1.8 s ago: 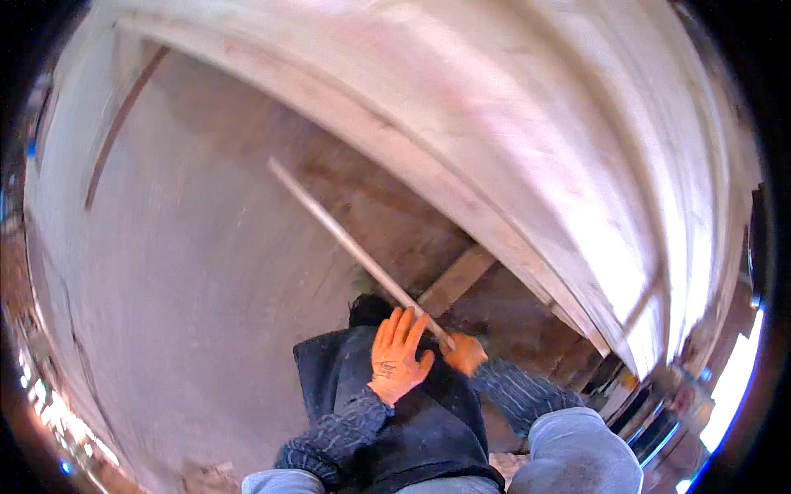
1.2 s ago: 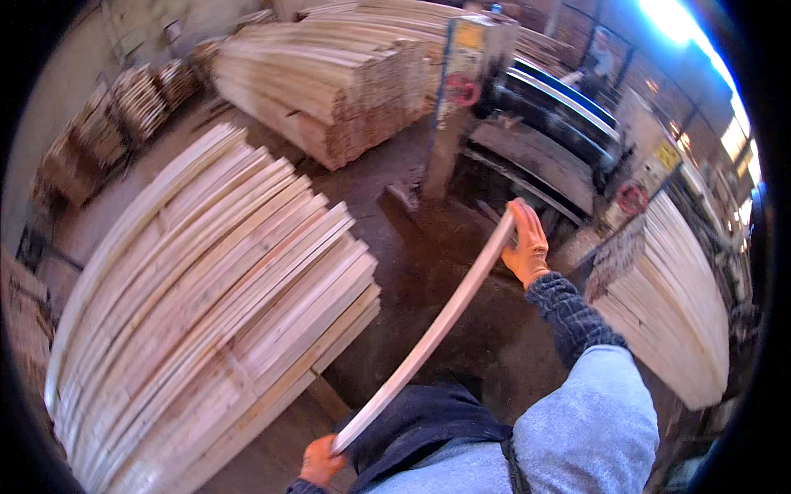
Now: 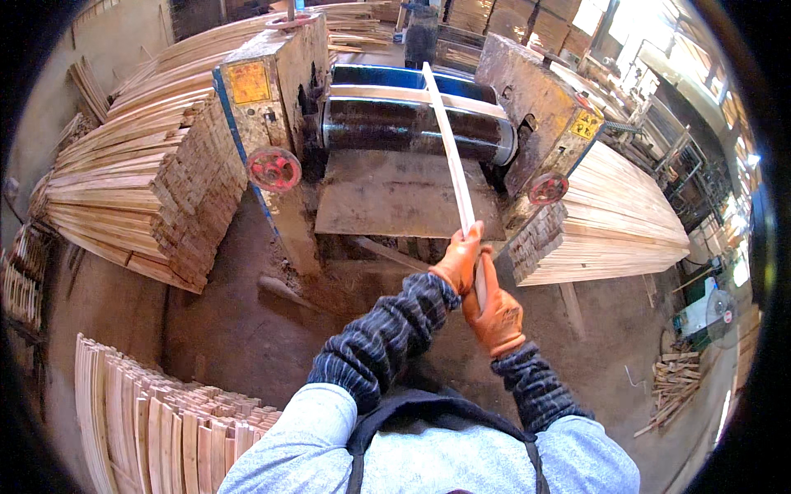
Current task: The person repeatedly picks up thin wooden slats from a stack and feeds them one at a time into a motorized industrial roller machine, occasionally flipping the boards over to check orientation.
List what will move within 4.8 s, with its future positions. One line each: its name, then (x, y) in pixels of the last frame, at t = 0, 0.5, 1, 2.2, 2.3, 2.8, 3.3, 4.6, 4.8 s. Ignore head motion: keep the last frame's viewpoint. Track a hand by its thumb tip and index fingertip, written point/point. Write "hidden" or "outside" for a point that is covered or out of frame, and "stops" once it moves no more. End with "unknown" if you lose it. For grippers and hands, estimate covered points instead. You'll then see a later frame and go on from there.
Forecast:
short wooden slat: (459, 179) (439, 81) (418, 45) (481, 123) (486, 123) (473, 103) (387, 39) (490, 129) (461, 100)
left hand: (482, 221)/(479, 228) (433, 243)/(427, 246) (415, 255)/(409, 258) (547, 197)/(555, 186) (542, 187)/(553, 167) (444, 219)/(440, 200) (366, 294)/(351, 286) (501, 281)/(488, 256) (470, 288)/(453, 271)
right hand: (473, 291)/(492, 255) (458, 138)/(461, 118) (430, 65)/(437, 74) (570, 217)/(569, 189) (580, 229)/(578, 199) (540, 166)/(533, 146) (418, 67)/(415, 59) (527, 184)/(511, 178) (497, 138)/(491, 138)

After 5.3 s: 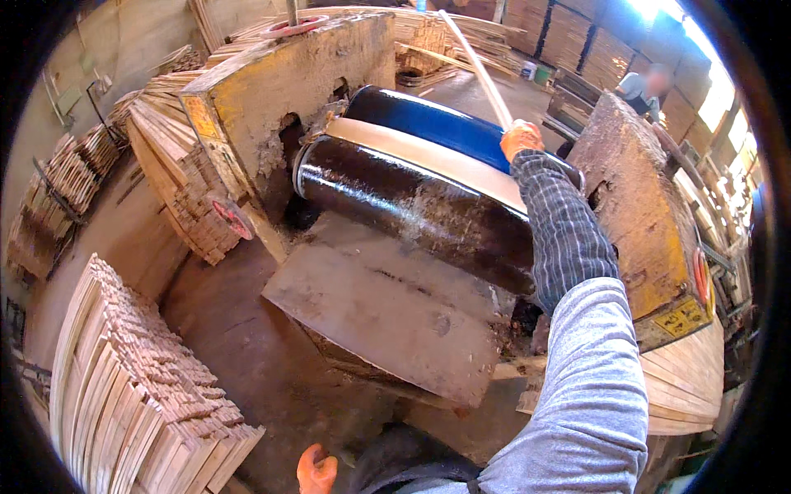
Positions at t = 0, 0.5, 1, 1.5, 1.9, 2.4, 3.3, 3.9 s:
short wooden slat: (480, 72) (506, 162) hidden (694, 192) (658, 157) (654, 139) hidden hidden
left hand: (332, 457)/(316, 443) (360, 466)/(353, 446) outside/(385, 487) (639, 383)/(648, 355) (633, 354)/(626, 345) (623, 354)/(629, 345) outside outside
right hand: (510, 134)/(515, 132) (525, 207)/(521, 211) unknown

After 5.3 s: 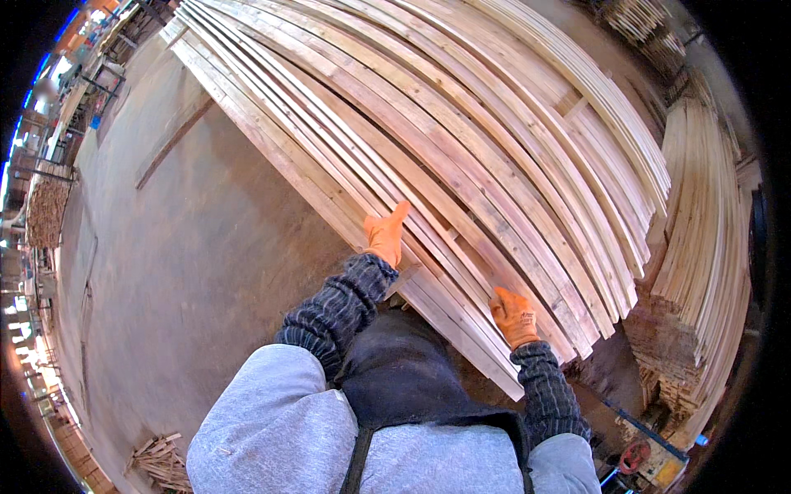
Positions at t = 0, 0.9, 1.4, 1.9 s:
bundle of long wooden slats: (377, 191) (368, 202) (429, 269) (487, 412)
left hand: (399, 205)/(388, 209) (358, 214)/(341, 175) (338, 188)/(361, 156) (365, 256)/(380, 247)
right hand: (491, 304)/(496, 292) (454, 308)/(477, 267) (541, 441)/(560, 424) (529, 472)/(548, 458)

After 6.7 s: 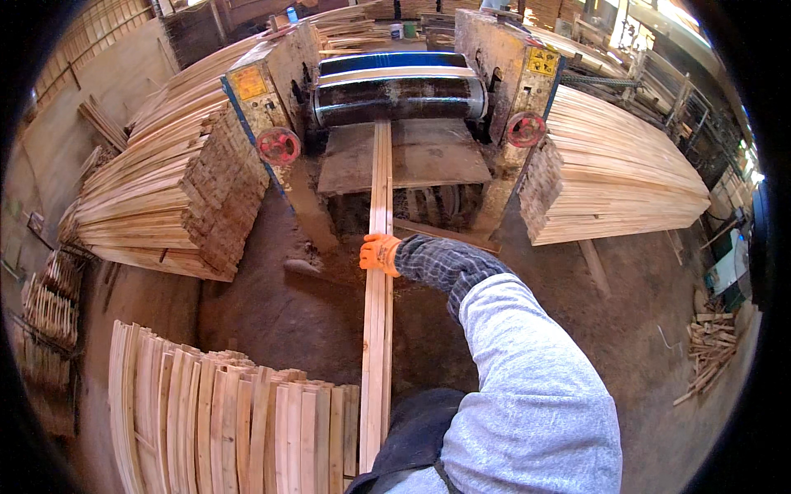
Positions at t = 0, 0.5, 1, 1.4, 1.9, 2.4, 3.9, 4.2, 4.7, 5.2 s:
bundle of long wooden slats: (377, 358) (380, 340) (359, 312) (355, 260) (350, 289) (330, 255) (245, 335) (245, 335) hidden hidden
right hand: (380, 263)/(362, 263) (384, 262)/(367, 260) (376, 232)/(368, 229) (381, 340)/(344, 347) (368, 269)/(349, 273) (377, 343)/(323, 355) (246, 368)/(243, 340) (237, 343)/(244, 319) (278, 449)/(264, 443) outside/(259, 486)

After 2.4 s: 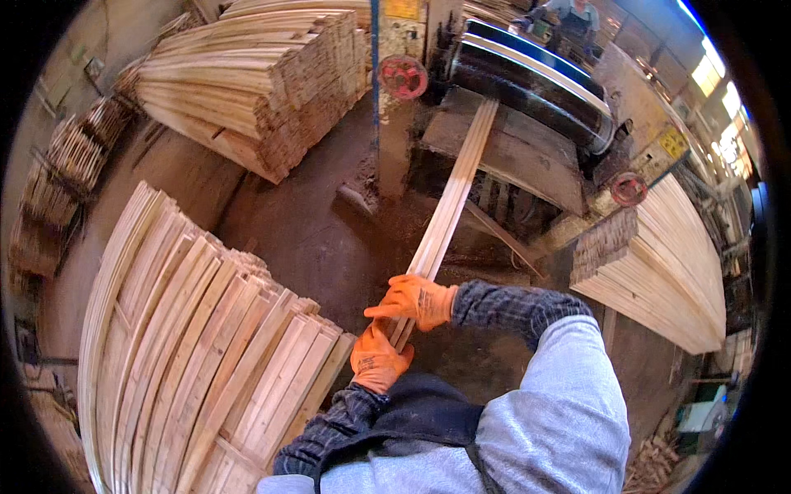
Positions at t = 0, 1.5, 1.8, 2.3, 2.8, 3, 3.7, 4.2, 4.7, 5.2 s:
bundle of long wooden slats: (445, 222) (315, 268) (315, 268) hidden hidden hidden hidden hidden hidden hidden
bundle of long wooden slats: hidden (207, 433) (217, 434) (226, 479) (217, 479) (214, 483) (219, 481) (220, 470) (224, 480) (221, 480)
left hand: (406, 350)/(378, 319) (202, 455)/(210, 453) (188, 439)/(202, 448) (226, 469)/(246, 473) (217, 469)/(228, 465) (215, 470)/(218, 463) (221, 471)/(224, 465) (228, 455)/(240, 446) (224, 454)/(235, 445) (227, 455)/(244, 441)
right hand: (422, 320)/(367, 309) (271, 283)/(279, 253) (269, 252)/(286, 230) (265, 377)/(252, 364) (234, 426)/(224, 402) (215, 426)/(204, 408) (243, 435)/(236, 419) (263, 393)/(238, 378) (243, 428)/(235, 416) (251, 435)/(226, 420)

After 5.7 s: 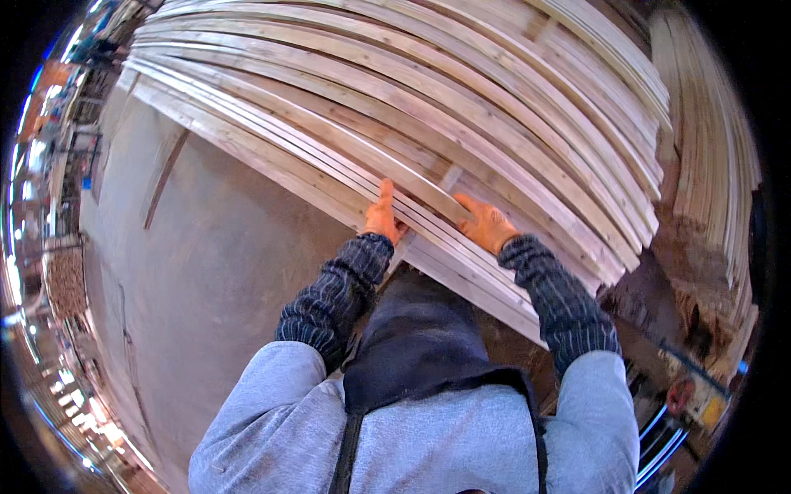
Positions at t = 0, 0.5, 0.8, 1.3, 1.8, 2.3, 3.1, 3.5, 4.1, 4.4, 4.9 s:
bundle of long wooden slats: (368, 183) (399, 202) (393, 195) (461, 293) (516, 372) (507, 383) (480, 364) (436, 360) (488, 325) (486, 321) (536, 414)
long wooden slat: hidden hidden hidden hidden hidden hidden (514, 199) (449, 118) (365, 161) (337, 133) (343, 138)
left hand: (385, 180)/(398, 190) (383, 176)/(402, 188) (361, 211)/(340, 172) (287, 172)/(303, 151) (388, 288)/(410, 266) (485, 398)/(519, 380) (444, 371)/(479, 345) (314, 289)/(336, 253) (442, 331)/(474, 303) (377, 278)/(388, 243) (361, 163)/(362, 170)
right hand: (455, 222)/(456, 197) (429, 246)/(443, 206) (483, 271)/(497, 231) (566, 399)/(585, 371) (574, 437)/(597, 415) (533, 415)/(548, 398) (612, 306)/(619, 290) (615, 250)/(630, 253) (508, 289)/(524, 252) (460, 241)/(467, 195) (469, 247)/(478, 205)

